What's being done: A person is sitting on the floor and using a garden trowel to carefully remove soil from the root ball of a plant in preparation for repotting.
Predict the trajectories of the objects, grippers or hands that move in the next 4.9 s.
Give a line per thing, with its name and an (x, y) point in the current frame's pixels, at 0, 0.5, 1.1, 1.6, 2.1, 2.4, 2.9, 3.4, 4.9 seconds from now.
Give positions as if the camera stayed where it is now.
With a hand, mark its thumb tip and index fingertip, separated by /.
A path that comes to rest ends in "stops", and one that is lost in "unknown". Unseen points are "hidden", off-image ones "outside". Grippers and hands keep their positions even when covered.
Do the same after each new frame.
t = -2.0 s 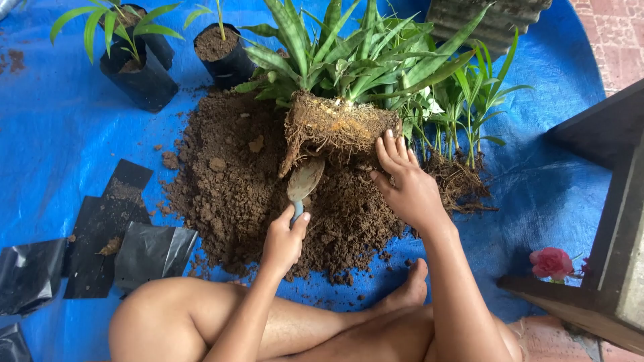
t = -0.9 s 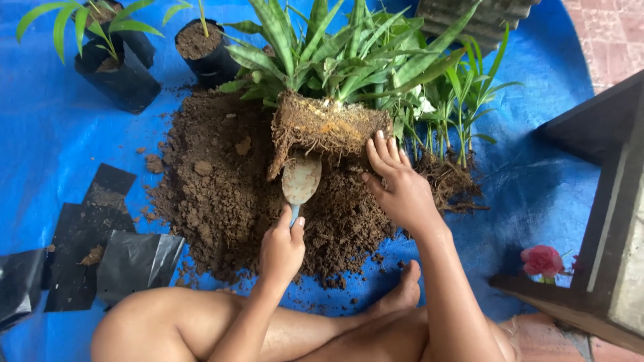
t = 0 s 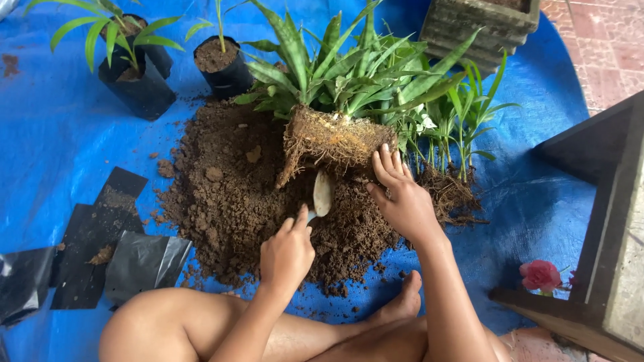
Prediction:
garden trowel with blue handle: (322, 200) (325, 199) (326, 203) (330, 202) (325, 201) (326, 202) (324, 200) (324, 198) (342, 207)
left hand: (305, 228)/(302, 210) (309, 226)/(308, 208) (307, 227)/(306, 210) (315, 225)/(314, 208) (312, 225)/(309, 210) (316, 229)/(311, 212) (310, 225)/(308, 211) (311, 223)/(308, 211) (320, 232)/(320, 215)

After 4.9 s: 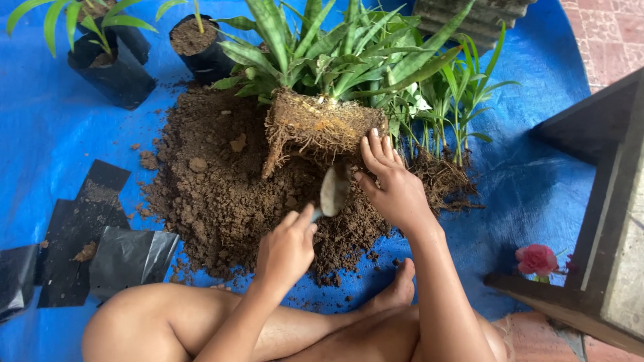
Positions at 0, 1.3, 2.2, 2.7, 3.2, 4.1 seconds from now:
garden trowel with blue handle: (332, 198) (316, 188) (336, 201) (344, 202) (341, 200) (342, 196)
left hand: (309, 224)/(309, 207) (294, 212)/(293, 199) (311, 223)/(312, 210) (320, 225)/(321, 210) (317, 224)/(320, 211) (321, 218)/(320, 208)

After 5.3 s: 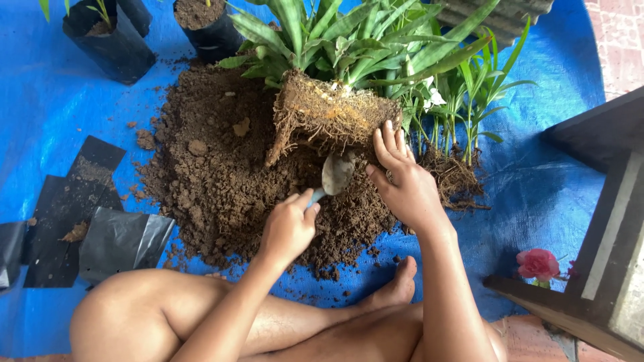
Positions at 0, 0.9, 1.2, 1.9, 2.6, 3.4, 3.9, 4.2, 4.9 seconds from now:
garden trowel with blue handle: (335, 180) (339, 181) (343, 183) (338, 179) (328, 176) (314, 189) (263, 194) (255, 204) (270, 180)
left hand: (313, 205)/(314, 195) (317, 203)/(317, 193) (326, 207)/(323, 195) (320, 203)/(317, 194) (319, 203)/(314, 200) (296, 222)/(289, 208) (229, 231)/(232, 210) (233, 240)/(234, 221) (256, 221)/(259, 199)
right hand: (367, 166)/(376, 129) (366, 166)/(374, 129) (366, 165)/(374, 129) (365, 167)/(374, 128) (365, 167)/(373, 127) (372, 164)/(379, 127) (408, 179)/(424, 145) (387, 213)/(402, 177) (408, 204)/(417, 175)

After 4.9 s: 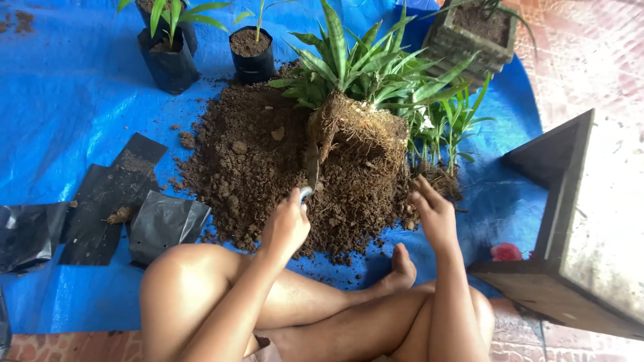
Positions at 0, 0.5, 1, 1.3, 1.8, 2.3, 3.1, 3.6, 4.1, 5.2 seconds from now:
garden trowel with blue handle: (313, 176) (322, 206) (308, 169) (294, 171) (281, 156) (289, 152) (273, 143) (281, 166) (291, 167) (322, 174)
left hand: (301, 206)/(300, 192) (306, 234)/(301, 222) (282, 184)/(282, 176) (261, 183)/(262, 177) (254, 186)/(258, 167) (258, 181)/(271, 166) (242, 174)/(255, 157) (258, 196)/(251, 193) (266, 194)/(269, 193) (317, 213)/(311, 203)
right hand: (417, 195)/(421, 177) (416, 188)/(419, 173) (408, 192)/(407, 179) (409, 195)/(407, 183) (406, 197)/(403, 185) (405, 193)/(402, 181) (404, 193)/(401, 183) (414, 191)/(409, 178) (417, 170)/(425, 154) (394, 162)/(406, 146)

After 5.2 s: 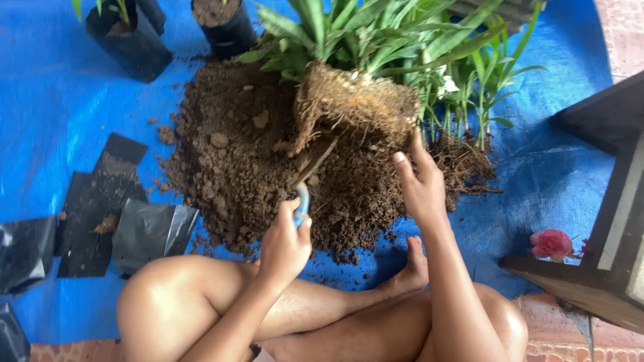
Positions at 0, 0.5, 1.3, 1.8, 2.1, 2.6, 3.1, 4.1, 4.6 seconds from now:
garden trowel with blue handle: (311, 169) (346, 166) (329, 164) (303, 166) (301, 164) (300, 166) (297, 166) (304, 166) (307, 166)
left hand: (306, 219)/(300, 205) (333, 203)/(337, 188) (309, 209)/(314, 185) (291, 211)/(284, 187) (292, 210)/(284, 188) (287, 216)/(282, 188) (287, 213)/(284, 188) (293, 212)/(292, 189) (292, 214)/(291, 192)
right hand: (398, 153)/(416, 127) (408, 149)/(414, 131) (405, 150)/(413, 131) (407, 154)/(421, 131) (410, 154)/(417, 136) (408, 150)/(414, 134) stops

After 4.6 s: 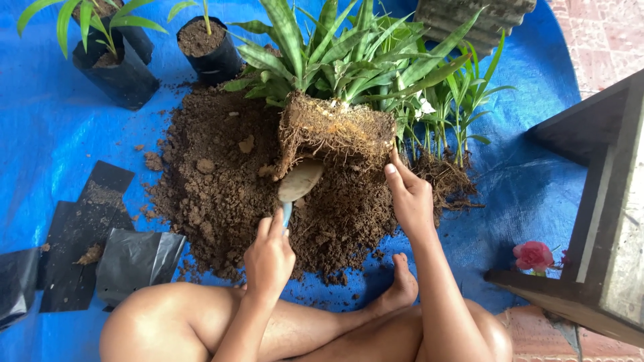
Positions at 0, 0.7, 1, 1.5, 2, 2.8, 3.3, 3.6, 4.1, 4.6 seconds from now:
garden trowel with blue handle: (296, 185) (294, 178) (297, 175) (291, 191) (298, 185) (295, 207) (299, 185) (293, 196) (360, 243) (391, 205)
left hand: (282, 233)/(281, 211) (286, 223)/(280, 200) (278, 223)/(279, 197) (273, 238)/(272, 211) (277, 234)/(280, 206) (271, 236)/(284, 223) (282, 201)/(289, 200) (283, 225)/(288, 222) (341, 285)/(347, 266) (390, 235)/(385, 209)
right hand: (389, 168)/(395, 151) (391, 166)/(395, 151) (391, 163)/(395, 148) (392, 165)/(397, 149) (389, 166)/(396, 150) (384, 165)/(391, 149) (381, 163)/(384, 148) (381, 160)/(383, 146) (503, 150)/(497, 134) (534, 151)/(518, 135)

